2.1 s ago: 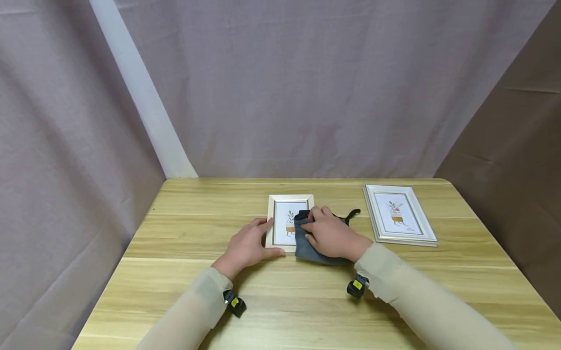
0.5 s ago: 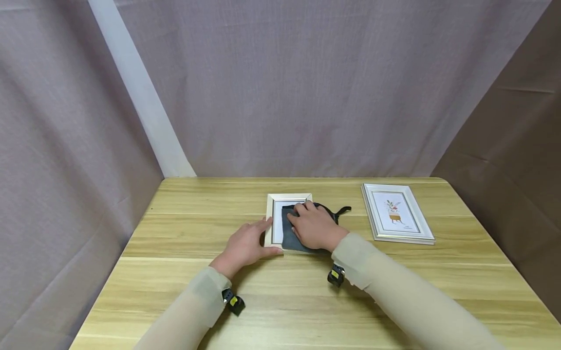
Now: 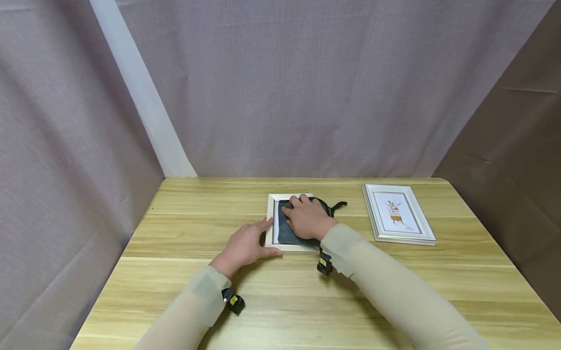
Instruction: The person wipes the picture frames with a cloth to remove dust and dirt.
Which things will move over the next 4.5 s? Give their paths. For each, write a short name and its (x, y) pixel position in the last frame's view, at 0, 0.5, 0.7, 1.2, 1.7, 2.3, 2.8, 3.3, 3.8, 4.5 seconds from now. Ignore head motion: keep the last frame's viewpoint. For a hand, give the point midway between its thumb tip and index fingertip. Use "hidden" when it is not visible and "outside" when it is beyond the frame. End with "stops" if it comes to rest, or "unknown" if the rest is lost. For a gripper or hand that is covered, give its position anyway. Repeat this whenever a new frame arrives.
dark gray cleaning cloth: (303, 223) (301, 221) (302, 222) (302, 231) (306, 245) (309, 253) (310, 249) (309, 257) (307, 293) (309, 296)
right hand: (293, 214) (290, 213) (290, 215) (290, 224) (294, 237) (297, 246) (316, 274) (313, 274) (311, 316) (319, 221)

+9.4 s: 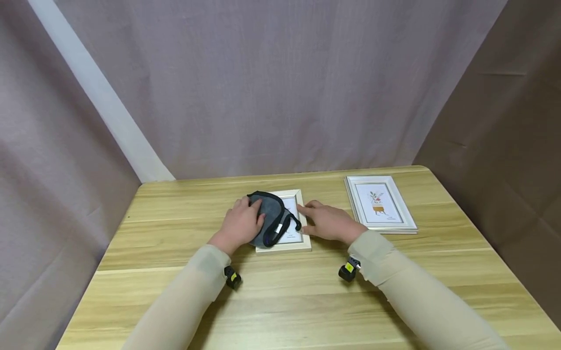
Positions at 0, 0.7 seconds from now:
dark gray cleaning cloth: (267, 219) (268, 235)
left hand: (272, 206) (272, 223)

